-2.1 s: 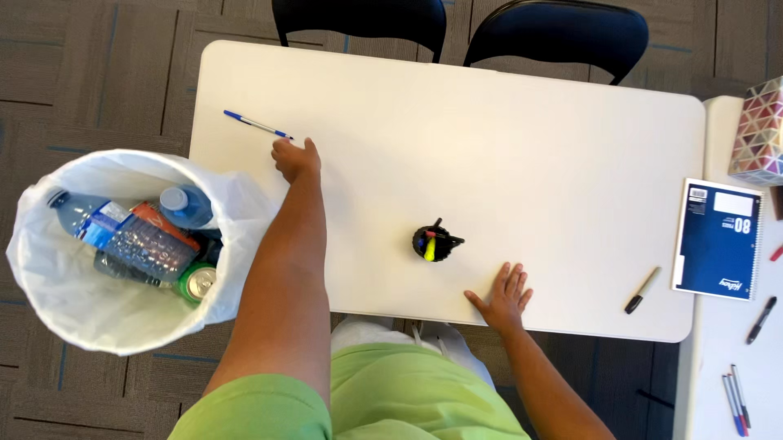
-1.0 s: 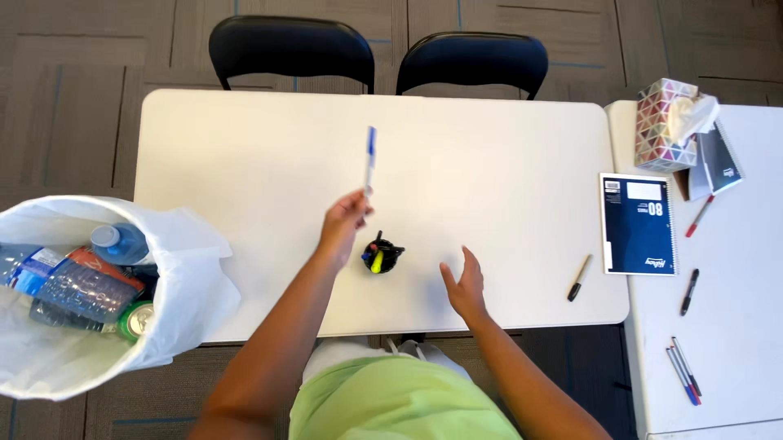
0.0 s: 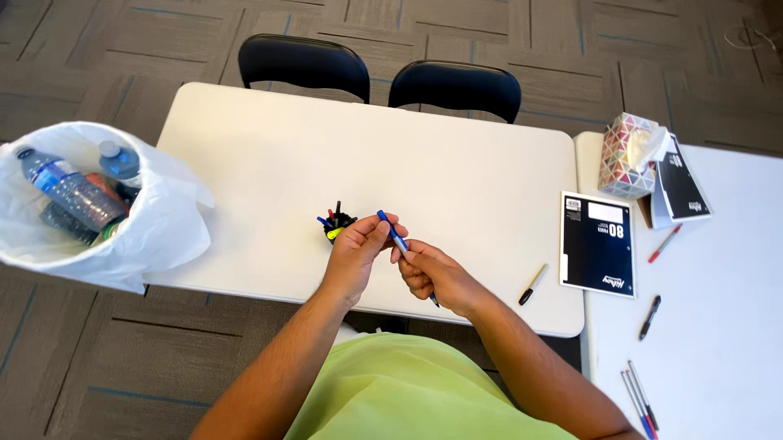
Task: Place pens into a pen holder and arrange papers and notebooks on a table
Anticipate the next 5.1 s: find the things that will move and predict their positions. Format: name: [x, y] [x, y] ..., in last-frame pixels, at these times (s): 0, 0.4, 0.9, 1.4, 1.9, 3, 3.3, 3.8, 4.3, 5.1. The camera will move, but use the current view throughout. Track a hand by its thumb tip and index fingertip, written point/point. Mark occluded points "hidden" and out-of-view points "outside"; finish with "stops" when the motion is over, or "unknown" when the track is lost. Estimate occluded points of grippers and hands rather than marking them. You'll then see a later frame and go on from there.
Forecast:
blue and white ballpoint pen: [409, 258] [452, 244] [371, 238] [262, 249] [197, 262] [304, 216] [332, 218] [326, 222] [321, 226] [321, 226]
blue pen cap: [387, 222] [227, 171] [252, 233] [135, 258] [69, 280] [270, 206] hidden hidden hidden hidden
left hand: [388, 223]/[398, 219] [217, 175]/[230, 165] [264, 234]/[264, 219] [177, 257]/[172, 244] [137, 274]/[140, 265] [293, 214]/[295, 208] [335, 215]/[334, 210] [339, 231]/[330, 208] [328, 268]/[312, 267] [472, 297]/[462, 286]
right hand: [407, 256]/[399, 259] [433, 245]/[429, 250] [392, 232]/[383, 228] [265, 249]/[260, 249] [206, 264]/[206, 259] [316, 276]/[328, 267] [337, 267]/[348, 258] [332, 248]/[349, 222] [379, 277]/[396, 257] [559, 381]/[583, 378]

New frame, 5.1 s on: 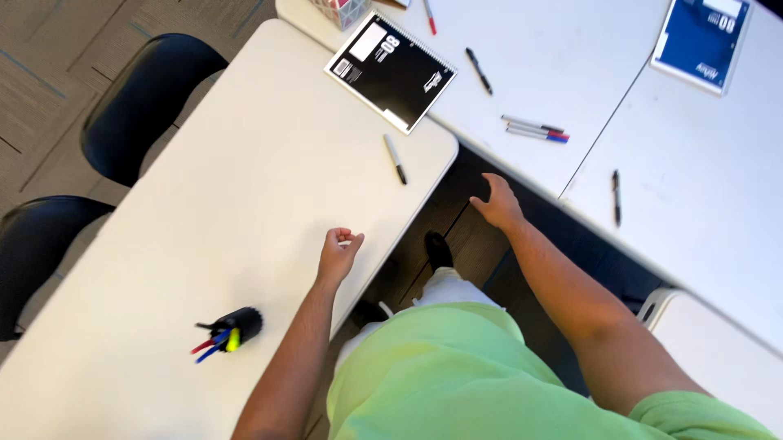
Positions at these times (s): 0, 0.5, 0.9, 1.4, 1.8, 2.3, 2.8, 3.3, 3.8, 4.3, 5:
black-capped gray marker: [395, 159] [391, 151] [392, 159] [353, 211] [293, 326] [223, 374] [248, 330] [235, 325] [223, 335] hidden hidden
left hand: [361, 234]/[348, 232] [413, 163]/[395, 165] [404, 178]/[398, 182] [350, 245]/[344, 238] [276, 346]/[282, 334] [182, 397]/[177, 394] [223, 368]/[174, 379] [205, 343]/[172, 337] [201, 358]/[185, 351] [294, 356]/[286, 351] [465, 181]/[456, 174]
right hand: [470, 200]/[480, 175] [526, 193]/[536, 155] [488, 176]/[490, 149] [367, 209]/[361, 183] [299, 308]/[298, 310] [241, 372]/[234, 358] [234, 345]/[239, 343] [222, 336]/[220, 333] [225, 350]/[212, 335] [364, 277]/[361, 265] [530, 167]/[541, 158]

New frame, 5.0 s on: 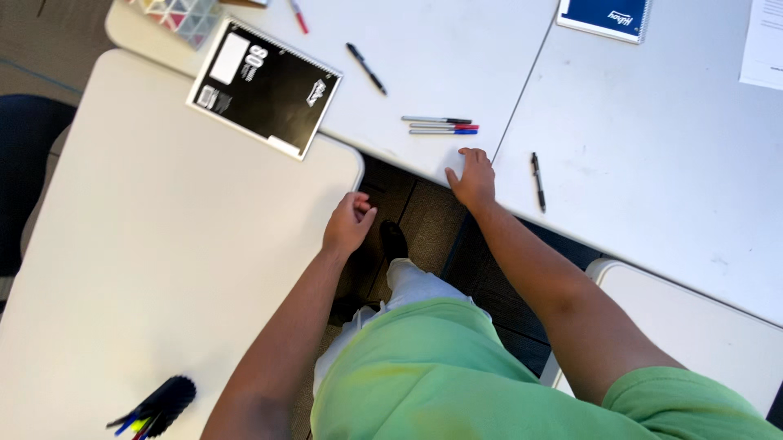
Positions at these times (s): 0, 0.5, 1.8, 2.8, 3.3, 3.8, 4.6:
red-capped ballpoint pen: [444, 126] [444, 126] [284, 217] outside outside hidden hidden
blue-capped ballpoint pen: [443, 132] [443, 132] [311, 217] [167, 416] [164, 413] outside [135, 434]
black-capped ballpoint pen: [437, 120] [437, 120] [309, 238] [168, 428] [165, 431] outside hidden
left hand: [372, 209]/[364, 200] [443, 123]/[446, 104] [301, 236]/[313, 239] outside outside outside outside
right hand: [447, 171]/[457, 156] [458, 158]/[466, 136] [294, 220]/[299, 219] outside outside outside outside

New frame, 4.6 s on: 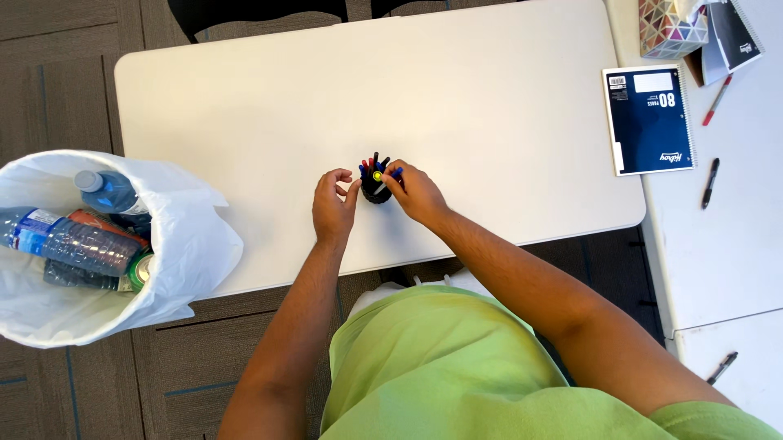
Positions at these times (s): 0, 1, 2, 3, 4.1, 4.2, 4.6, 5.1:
black retractable pen: [710, 183] [710, 183] [722, 175] outside [400, 181] [392, 182] hidden hidden
black pen holder cup: [376, 186] [376, 186] [376, 186] [376, 186] [376, 186] [376, 186] [370, 180] [477, 225]
left hand: [359, 182]/[349, 176] [440, 258]/[425, 240] [568, 236]/[556, 211] [549, 239]/[534, 214] [379, 212]/[358, 200] [378, 205]/[351, 189] [397, 186]/[372, 161] [497, 248]/[487, 206]
right hand: [384, 175]/[388, 178] [530, 246]/[530, 238] [716, 188]/[728, 179] outside [404, 184]/[400, 178] [393, 185]/[392, 178] [384, 192]/[384, 175] [521, 258]/[541, 226]

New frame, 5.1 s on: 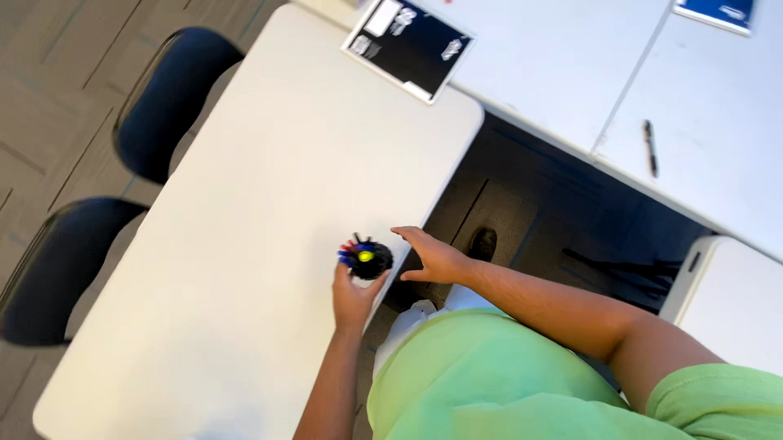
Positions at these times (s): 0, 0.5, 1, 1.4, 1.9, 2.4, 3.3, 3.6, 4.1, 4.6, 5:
black retractable pen: [651, 148] [651, 148] [651, 148] [647, 142] [679, 108] [615, 115] hidden hidden hidden hidden hidden
red pen cap: hidden hidden hidden hidden hidden outside outside outside outside outside [751, 12]
black pen holder cup: [369, 259] [553, 140] [583, 112] stops
left hand: [388, 273]/[351, 251] [539, 186]/[518, 155] [578, 167]/[559, 149] [582, 167]/[561, 153] [590, 154]/[571, 144] [592, 115]/[573, 104] [470, 12]/[453, 6] outside outside outside outside/[758, 11]
right hand: [401, 273]/[393, 231] [543, 152]/[570, 124] [588, 117]/[611, 93] [648, 140]/[664, 131] [697, 96]/[694, 88] [623, 110]/[621, 102] [614, 76]/[611, 77] [610, 85]/[606, 86] [616, 46]/[606, 57] outside outside

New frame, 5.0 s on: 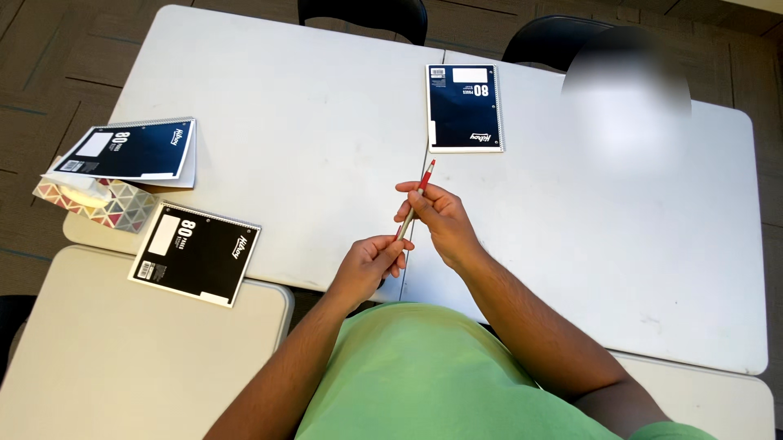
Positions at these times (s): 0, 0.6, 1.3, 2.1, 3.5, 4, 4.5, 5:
red and white ballpoint pen: [414, 210] [546, 201] [442, 251] [404, 248] [357, 281] [350, 290] hidden hidden
red pen cap: [395, 259] [398, 262] [397, 242] [372, 243] [357, 282] hidden hidden hidden
black pen holder cup: [371, 274] [371, 274] [371, 274] [371, 274] [371, 274] [356, 276] [395, 340] outside
left hand: [400, 242]/[410, 245] [394, 247]/[406, 256] [413, 252]/[403, 238] [373, 250]/[381, 240] [364, 283]/[359, 278] [360, 298]/[326, 277] [394, 367]/[405, 315] outside
right hand: [411, 193]/[398, 187] [551, 185]/[551, 169] [445, 252]/[434, 244] [417, 256]/[417, 249] [382, 301]/[386, 280] [355, 295]/[361, 256] [386, 362]/[409, 317] outside

